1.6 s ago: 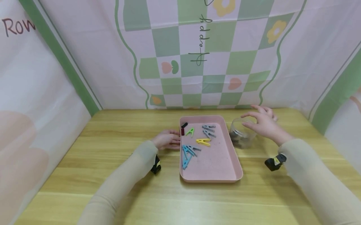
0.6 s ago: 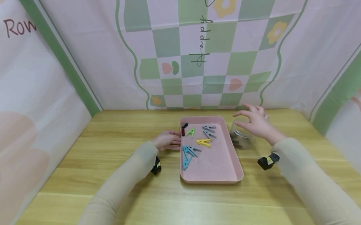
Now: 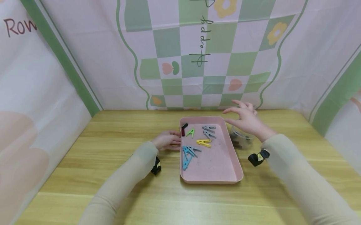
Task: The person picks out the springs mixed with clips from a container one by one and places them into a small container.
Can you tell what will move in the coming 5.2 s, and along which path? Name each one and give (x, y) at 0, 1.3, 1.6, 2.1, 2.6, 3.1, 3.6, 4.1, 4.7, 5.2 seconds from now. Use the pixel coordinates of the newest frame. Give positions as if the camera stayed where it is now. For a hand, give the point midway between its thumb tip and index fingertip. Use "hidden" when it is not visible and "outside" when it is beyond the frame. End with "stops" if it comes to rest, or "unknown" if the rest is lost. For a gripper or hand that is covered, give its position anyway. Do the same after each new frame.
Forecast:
right hand: (232, 117) (202, 129) (198, 130) (192, 131) stops

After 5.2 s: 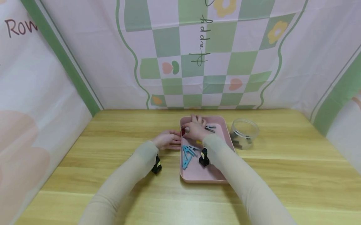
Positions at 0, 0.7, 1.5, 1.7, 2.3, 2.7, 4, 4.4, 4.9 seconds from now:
dark red spring: (183, 132) (183, 131) (186, 124) (187, 123) (188, 120) (190, 123) (199, 122) (203, 122) (215, 118)
right hand: (190, 132) (190, 131) (192, 126) (193, 125) (196, 122) (197, 124) (207, 123) (210, 123) (223, 119)

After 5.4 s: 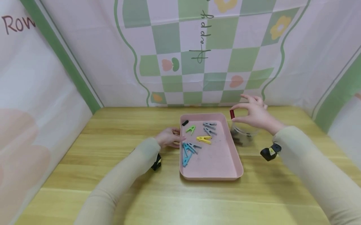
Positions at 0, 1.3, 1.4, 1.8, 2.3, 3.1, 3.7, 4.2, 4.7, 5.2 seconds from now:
right hand: (239, 115) (250, 120) (250, 119) (246, 116) (238, 112) (219, 111) (201, 119) (194, 122) stops

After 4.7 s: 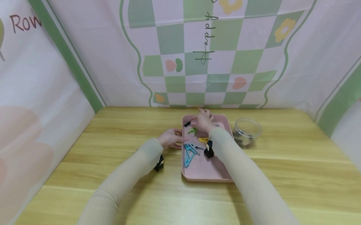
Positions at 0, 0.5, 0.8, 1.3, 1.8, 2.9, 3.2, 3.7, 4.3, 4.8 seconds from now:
black spring: (187, 124) (187, 124) (187, 124) (188, 124) (187, 125) (188, 119) (188, 116) (190, 113) (205, 115) (231, 119)
right hand: (197, 123) (196, 124) (196, 124) (195, 125) (195, 126) (195, 121) (195, 119) (197, 115) (212, 117) (239, 121)

